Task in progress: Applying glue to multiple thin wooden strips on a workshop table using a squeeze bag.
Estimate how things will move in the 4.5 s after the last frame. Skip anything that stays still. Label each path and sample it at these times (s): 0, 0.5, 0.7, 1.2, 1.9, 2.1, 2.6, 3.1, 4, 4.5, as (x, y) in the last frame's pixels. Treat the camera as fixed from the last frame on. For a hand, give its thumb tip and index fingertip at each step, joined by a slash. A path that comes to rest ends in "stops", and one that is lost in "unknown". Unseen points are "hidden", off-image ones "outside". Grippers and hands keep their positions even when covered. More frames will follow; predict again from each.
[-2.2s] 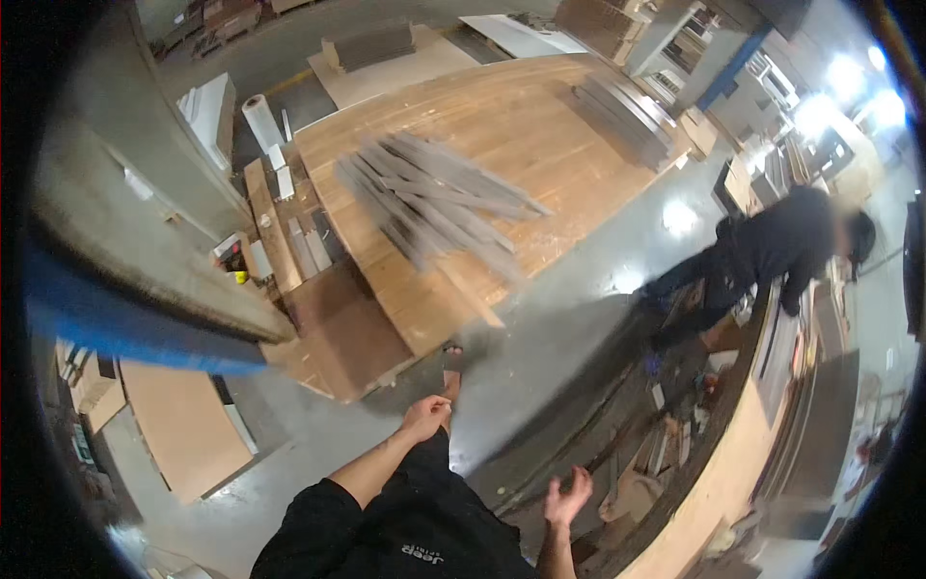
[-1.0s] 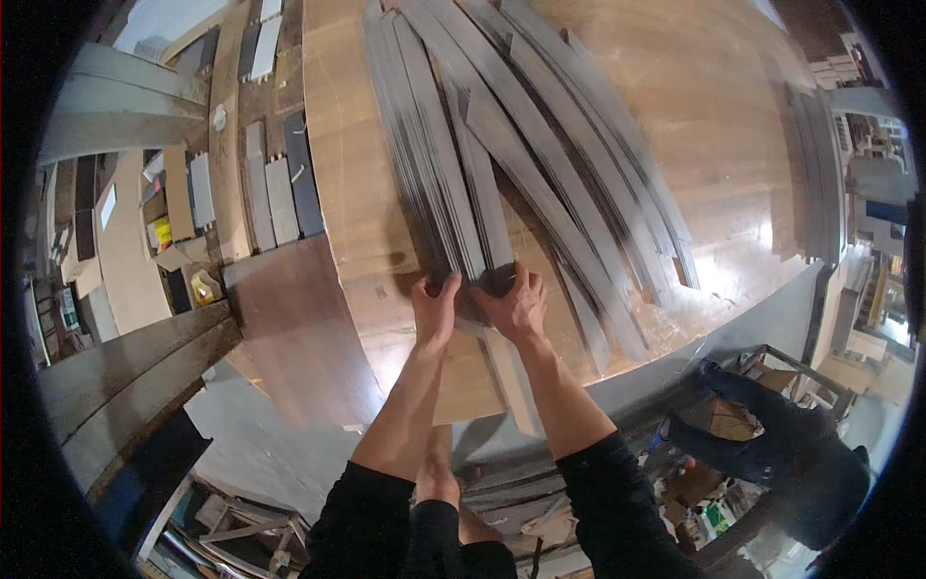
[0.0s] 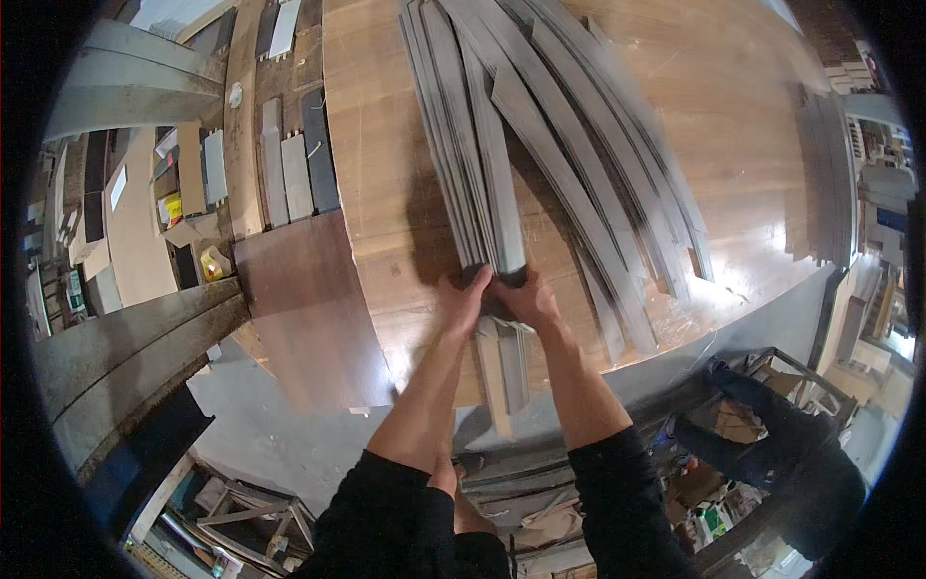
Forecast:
bundle of grey wooden strips: (475, 181) (542, 242) (540, 331) outside hidden hidden outside outside outside outside
left hand: (485, 265)/(449, 267) (506, 326)/(483, 319) (531, 420)/(516, 403) (496, 481)/(508, 471) outside outside outside outside outside outside
right hand: (487, 282)/(518, 257) (511, 337)/(516, 309) (535, 436)/(534, 396) (486, 564)/(510, 524) outside outside outside outside outside outside

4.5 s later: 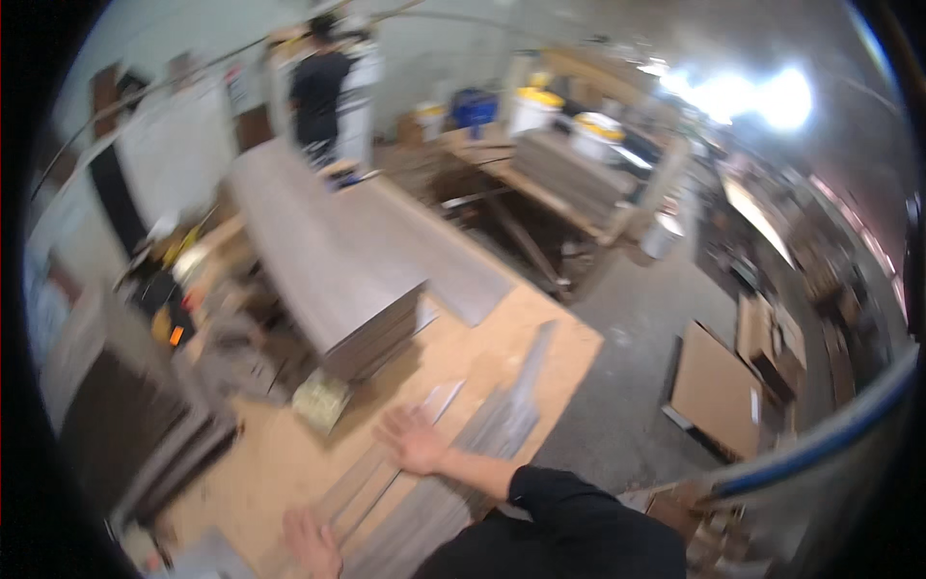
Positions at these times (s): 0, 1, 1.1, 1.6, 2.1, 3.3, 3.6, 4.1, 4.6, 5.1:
bundle of grey wooden strips: (441, 499) (441, 499) (441, 499) (450, 495) (431, 528) (431, 528) (431, 528) (431, 528) (431, 528) (435, 535)
thin mitred wooden strip: (354, 481) (345, 432) (309, 459) stops
thin mitred wooden strip: (376, 492) (349, 447) (354, 445) (333, 464) stops
thin mitred wooden strip: hidden hidden hidden hidden hidden hidden hidden hidden (410, 517) (387, 508)
left hand: (327, 531)/(306, 511) (316, 497)/(288, 476) (312, 496)/(286, 475) (381, 536)/(359, 516) (314, 523)/(296, 511) (352, 539)/(330, 522) (345, 529)/(336, 517) (343, 536)/(328, 526) (381, 557)/(369, 547) (397, 569)/(379, 555)
right hand: (391, 452)/(379, 424) (371, 438)/(371, 403) (392, 442)/(387, 408) (445, 480)/(435, 452) (395, 448)/(397, 439) (466, 433)/(453, 405) (473, 409)/(465, 396) (461, 432)/(456, 413) (473, 473)/(458, 459) (478, 502)/(460, 490)

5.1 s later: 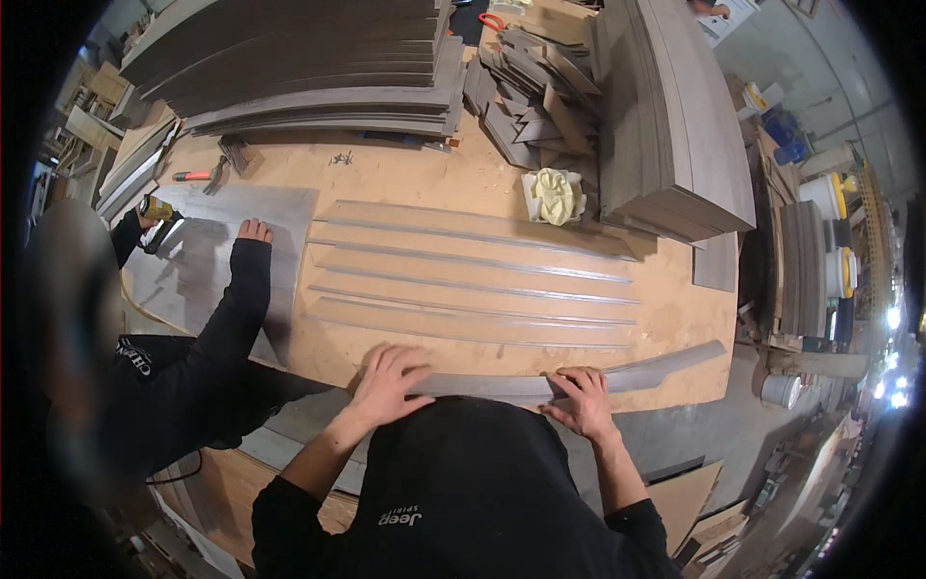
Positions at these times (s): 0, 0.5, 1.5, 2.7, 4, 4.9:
pale yellow glue bag: (556, 195) (556, 195) (556, 195) (556, 195) (455, 266) (428, 321)
thin mitred wooden strip: (622, 378) (622, 378) (531, 411) (448, 388) stops
left hand: (422, 384)/(428, 358) (362, 342)/(357, 332) (443, 409)/(445, 388) (409, 323)/(398, 289) (477, 298)/(470, 252) (393, 300)/(448, 303)
right hand: (551, 399)/(553, 376) (555, 369)/(559, 354) (548, 415)/(548, 393) (505, 324)/(521, 290) (483, 302)/(480, 287) (463, 273)/(421, 280)

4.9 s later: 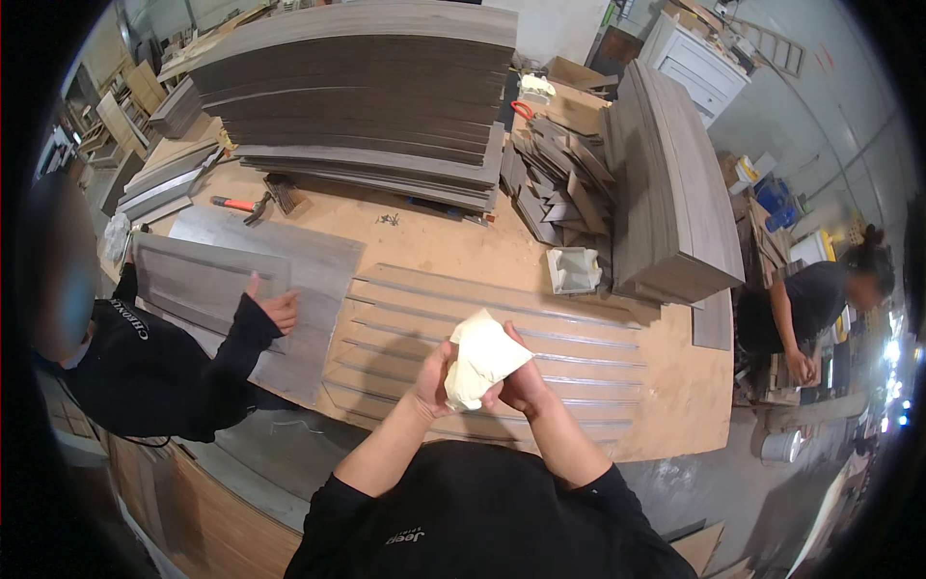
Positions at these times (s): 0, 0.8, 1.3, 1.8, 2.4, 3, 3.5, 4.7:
pale yellow glue bag: (482, 359) (486, 381) (510, 368) (529, 350) (526, 355) (525, 352) (529, 353) (554, 345)
left hand: (453, 338)/(501, 344) (486, 402)/(502, 361) (488, 366)/(499, 328) (496, 356)/(493, 338) (488, 360)/(483, 350) (470, 364)/(464, 357) (483, 368)/(493, 348) (417, 390)/(409, 370)
right hand: (510, 322)/(468, 327) (569, 339)/(519, 352) (536, 347)/(498, 349) (543, 337)/(514, 330) (546, 340)/(514, 330) (534, 338)/(519, 325) (533, 346)/(526, 320) (579, 325)/(556, 311)

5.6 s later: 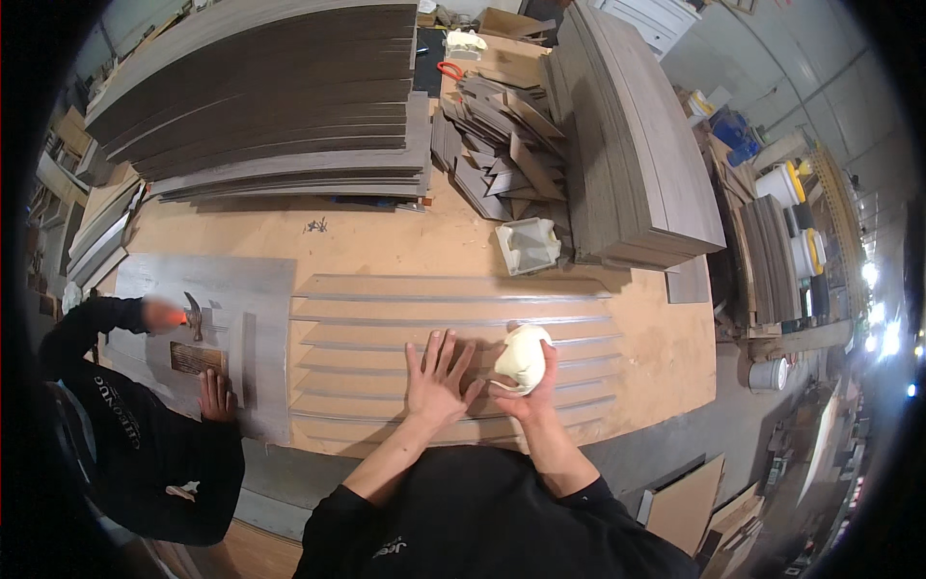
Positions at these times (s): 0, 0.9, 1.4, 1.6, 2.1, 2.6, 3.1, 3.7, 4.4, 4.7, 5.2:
pale yellow glue bag: (522, 358) (478, 286) (359, 250) (351, 249) (382, 256) (444, 265) (520, 285) (596, 296) (624, 299) (600, 325) (432, 287)
left hand: (479, 381)/(470, 343) (399, 311)/(384, 279) (352, 336)/(328, 312) (352, 335)/(328, 311) (353, 337)/(329, 313) (350, 337)/(328, 311) (342, 339)/(324, 312) (337, 340)/(320, 312) unknown
right hand: (543, 339)/(511, 325) (493, 257)/(467, 262) (349, 237)/(363, 231) (338, 239)/(352, 232) (369, 250)/(382, 237) (428, 259)/(447, 249) (513, 273)/(524, 271) (595, 280)/(606, 281) (623, 286)/(637, 284) (641, 315)/(607, 286) (436, 258)/(437, 258)

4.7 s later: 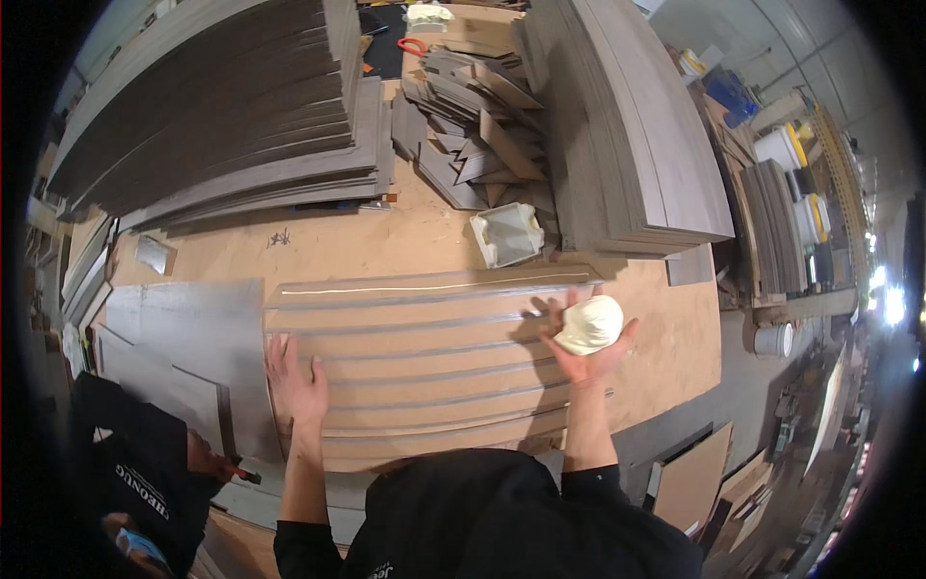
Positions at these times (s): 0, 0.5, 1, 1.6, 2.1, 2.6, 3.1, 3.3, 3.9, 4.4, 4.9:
pale yellow glue bag: (590, 324) (401, 294) (312, 286) (417, 291) (534, 300) (616, 303) (622, 306) (570, 314) (333, 309) (420, 313) (542, 324)
left hand: (313, 359)/(290, 336) (350, 367)/(336, 345) (351, 366)/(335, 346) (349, 366)/(337, 344) (347, 367)/(336, 345) (344, 367)/(334, 344) (339, 370)/(327, 348) (350, 363)/(335, 348) (329, 359)/(321, 362) stops
right hand: (637, 311)/(598, 279) (401, 263)/(405, 261) (293, 276)/(307, 264) (400, 277)/(415, 269) (527, 282)/(540, 279) (617, 284)/(629, 282) (624, 287)/(636, 281) (592, 291)/(566, 285) (314, 300)/(326, 292) (403, 300)/(417, 292) (534, 308)/(545, 303)

